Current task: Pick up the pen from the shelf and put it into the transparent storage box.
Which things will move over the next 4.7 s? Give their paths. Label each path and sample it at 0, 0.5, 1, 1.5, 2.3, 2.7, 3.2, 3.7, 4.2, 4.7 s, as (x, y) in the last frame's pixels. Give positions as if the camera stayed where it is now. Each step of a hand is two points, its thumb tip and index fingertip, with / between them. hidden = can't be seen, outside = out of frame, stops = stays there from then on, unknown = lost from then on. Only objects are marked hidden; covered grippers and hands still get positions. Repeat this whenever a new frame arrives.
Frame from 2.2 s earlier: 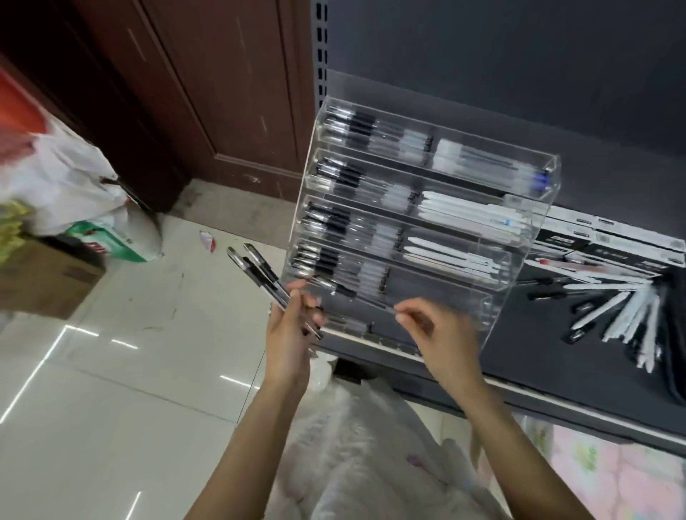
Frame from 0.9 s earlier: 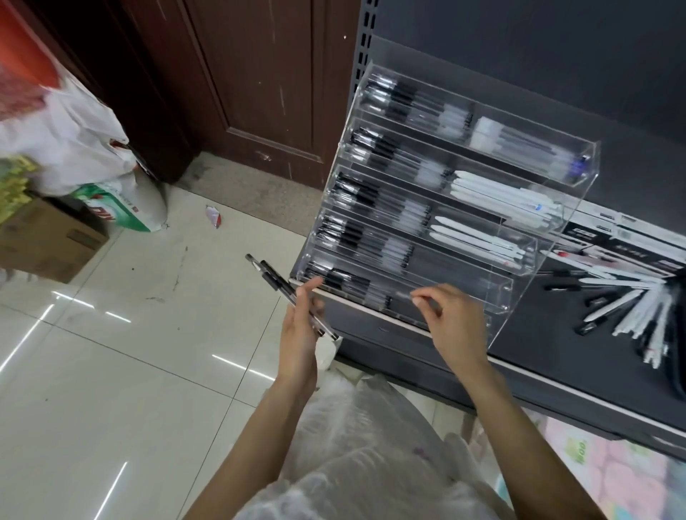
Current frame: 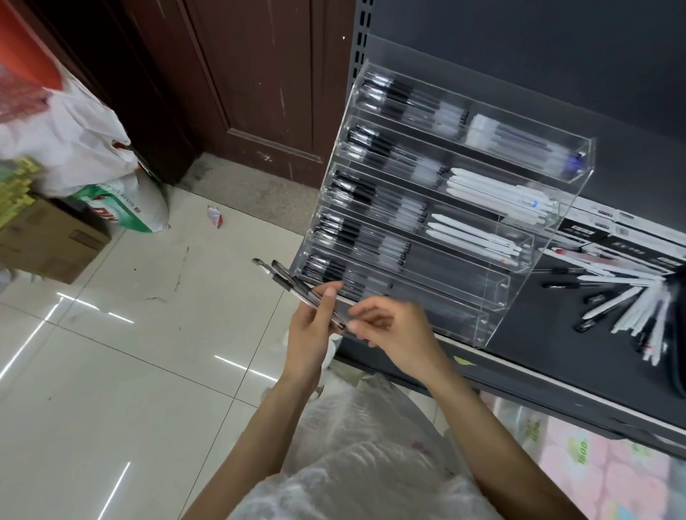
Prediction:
clear pen with black cap: (311, 293) (357, 279) (345, 275) (344, 275) hidden hidden hidden hidden hidden hidden
clear pen with black cap: (298, 294) (296, 297) (287, 301) (284, 302) (353, 286) (346, 278) (352, 278) hidden hidden hidden
left hand: (332, 287)/(345, 282) (332, 288)/(334, 292) (322, 291)/(319, 291) (325, 294)/(320, 292) (334, 278)/(327, 273) (306, 273)/(311, 258) (326, 284)/(329, 276) (448, 285)/(449, 269) (597, 321)/(589, 292) (646, 320)/(635, 297)
right hand: (345, 323)/(345, 315) (401, 301)/(397, 294) (375, 305)/(357, 281) (360, 286)/(344, 276) (397, 306)/(392, 302) (384, 292)/(382, 288) (384, 289)/(383, 283) (502, 346)/(497, 330) (630, 373)/(641, 351) (634, 355)/(647, 332)

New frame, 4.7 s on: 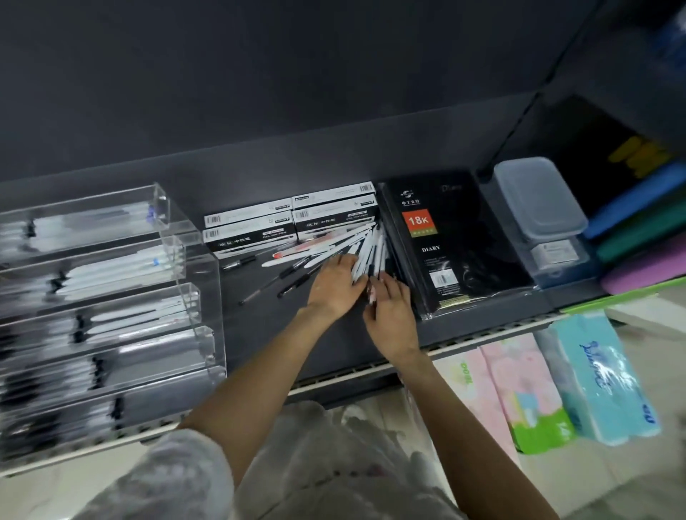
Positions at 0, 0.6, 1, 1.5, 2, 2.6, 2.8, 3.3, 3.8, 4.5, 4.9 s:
white pen with orange label: hidden hidden hidden (364, 250) (350, 289) (312, 270) (317, 289) (304, 315) (290, 323) (291, 334) (284, 315)
white pen: hidden hidden hidden hidden (367, 273) (319, 249) (327, 257) (311, 282) (321, 303) (360, 239) (307, 286)
white pen: hidden hidden hidden hidden (360, 280) (315, 257) (323, 270) (306, 290) (313, 310) (321, 320) (301, 288)
clear pen with black cap: hidden hidden hidden hidden hidden (305, 257) (309, 270) (297, 296) (294, 305) (292, 313) (280, 294)
left hand: (364, 273)/(355, 256) (371, 274)/(358, 252) (375, 274)/(355, 251) (357, 260)/(359, 253) (373, 264)/(369, 278) (340, 255)/(339, 230) (345, 265)/(346, 245) (326, 285)/(333, 260) (321, 301)/(336, 279) (323, 313)/(337, 294) (305, 283)/(316, 260)
right hand: (373, 308)/(376, 280) (379, 304)/(372, 285) (375, 308)/(394, 272) (376, 309)/(378, 284) (377, 303)/(380, 281) (359, 291)/(350, 274) (352, 303)/(353, 285) (349, 308)/(349, 304) (359, 294)/(360, 278) (389, 220)/(393, 218) (331, 320)/(336, 324)

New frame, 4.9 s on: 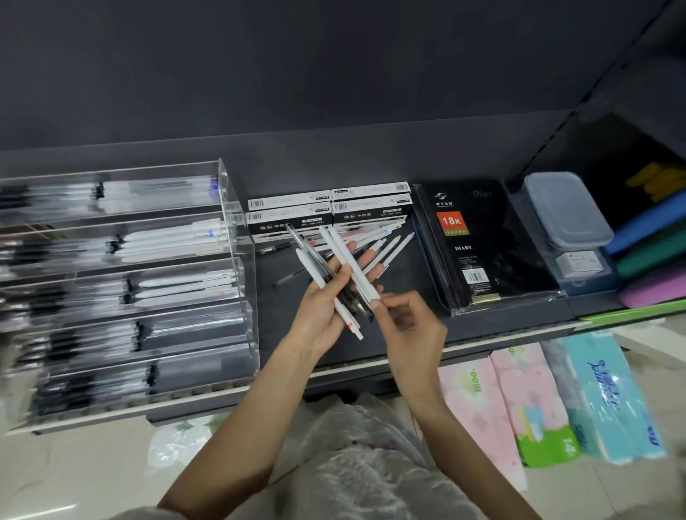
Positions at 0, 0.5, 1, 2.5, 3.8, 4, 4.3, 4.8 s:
white pen with orange label: (329, 294) (335, 312) (331, 331) (191, 388) outside outside outside outside
white pen: (354, 268) (369, 311) (360, 332) (208, 364) outside outside outside outside
white pen: (347, 270) (362, 311) (353, 333) (188, 373) outside outside outside outside
clear pen with black cap: (330, 272) (346, 288) (364, 263) (211, 336) (32, 406) hidden hidden hidden
clear pen with black cap: hidden hidden (361, 268) (197, 356) outside (67, 393) (86, 384) (89, 386)
left hand: (352, 265)/(363, 244) (369, 298)/(383, 295) (364, 327)/(381, 319) (199, 345)/(194, 325) outside outside outside outside
right hand: (375, 302)/(381, 305) (343, 253)/(336, 214) (363, 231)/(369, 227) (268, 348)/(262, 342) (14, 441)/(15, 433) (108, 385)/(111, 378) (130, 372)/(131, 372) (135, 375)/(111, 370)

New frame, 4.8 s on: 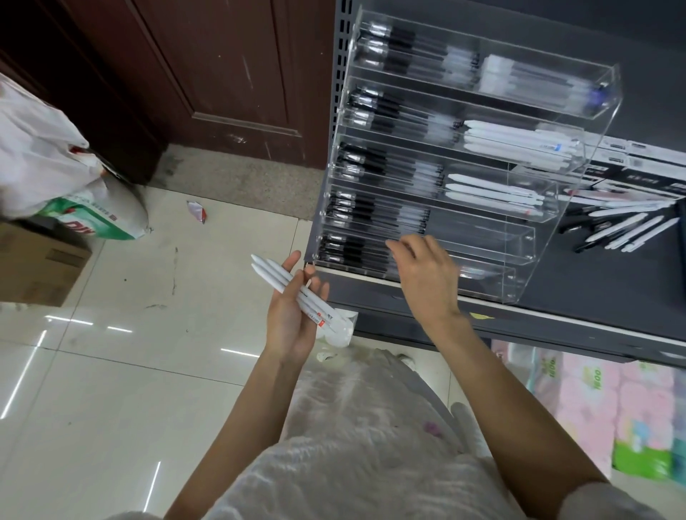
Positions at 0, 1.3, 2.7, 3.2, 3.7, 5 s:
white pen with orange label: (292, 296) (423, 265) (444, 245) (476, 217) (511, 184) hidden
white pen: (303, 288) (507, 186) (495, 182) hidden hidden hidden
white pen: (294, 287) (428, 256) (494, 196) (517, 192) hidden hidden
left hand: (304, 270)/(304, 251) (429, 228)/(454, 227) (451, 217)/(469, 222) (499, 198)/(502, 204) (496, 190)/(489, 177) (585, 212)/(576, 183)
right hand: (405, 258)/(392, 246) (569, 186)/(564, 185) (537, 192)/(524, 193) (514, 238)/(507, 221) (547, 207)/(544, 188) (629, 245)/(639, 213)

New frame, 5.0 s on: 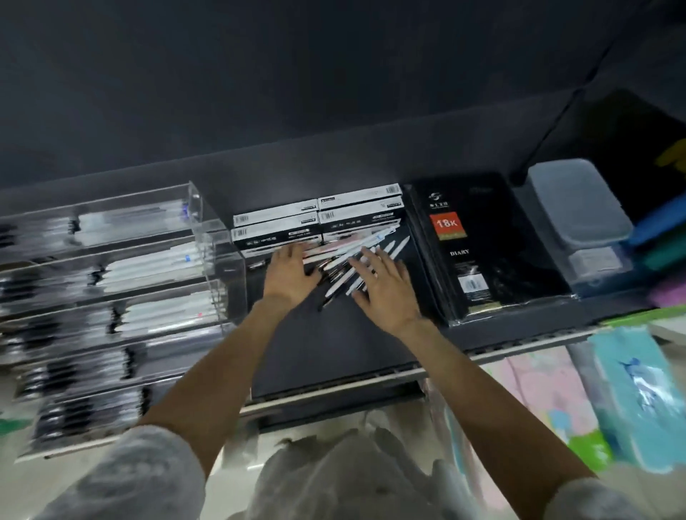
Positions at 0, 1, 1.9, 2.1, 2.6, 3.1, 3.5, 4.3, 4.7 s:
white pen with blue label: hidden hidden (349, 243) (345, 210) (322, 200) (351, 235) (360, 289) (354, 331) (354, 318)
translucent red pen: (327, 254) (351, 247) (346, 240) (337, 211) (305, 203) (327, 240) (337, 281) (336, 309) (343, 287)
bunch of black-capped clear pens: (281, 268) (314, 259) (310, 261) (306, 254) (333, 265) (322, 262) (325, 301) (323, 329) (323, 316)
left hand: (316, 269)/(304, 245) (341, 263)/(336, 234) (336, 260)/(321, 248) (333, 227)/(322, 234) (331, 205)/(341, 189) (352, 242)/(368, 224) (363, 291)/(381, 280) (363, 325)/(386, 315) (363, 316)/(383, 308)
right hand: (354, 287)/(352, 255) (366, 295)/(359, 266) (366, 293)/(360, 263) (374, 286)/(365, 254) (358, 298)/(352, 285) (370, 296)/(366, 272) (371, 228)/(374, 189) (331, 284)/(315, 260) (350, 248)/(346, 235)

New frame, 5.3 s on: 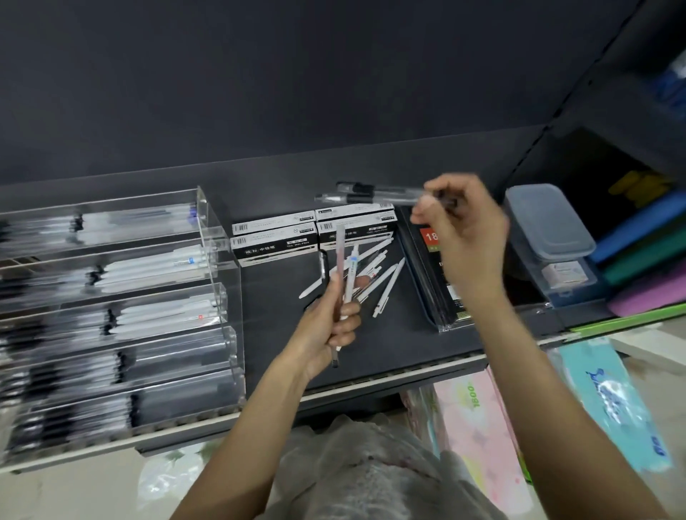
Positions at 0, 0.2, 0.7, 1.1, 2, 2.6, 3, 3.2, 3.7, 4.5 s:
white pen with blue label: (349, 284) (359, 260) (344, 257) (381, 290) (356, 289) (287, 334) (196, 394) (183, 357) (150, 331) (127, 338)
translucent red pen: (340, 268) (344, 260) (330, 250) (369, 268) (342, 283) (274, 343) (172, 406) (120, 415) (55, 428) (53, 411)
bunch of black-capped clear pens: (331, 306) (342, 285) (332, 296) (355, 314) (340, 313) (269, 363) (174, 427) (107, 431) (43, 443) (48, 429)
left hand: (341, 271)/(372, 280) (327, 249)/(379, 265) (354, 267)/(365, 243) (386, 296)/(402, 278) (349, 279)/(358, 258) (279, 330)/(284, 307) (175, 391)/(178, 360) (100, 399)/(108, 371) (59, 407)/(55, 397) (63, 391)/(68, 370)
right hand: (423, 196)/(425, 188) (369, 284)/(363, 279) (380, 335)/(374, 316) (369, 252)/(364, 236) (366, 320)/(372, 307) (316, 335)/(311, 327) (234, 396)/(226, 391) (216, 351)/(206, 347) (195, 335)/(186, 328) (84, 424)/(92, 411)

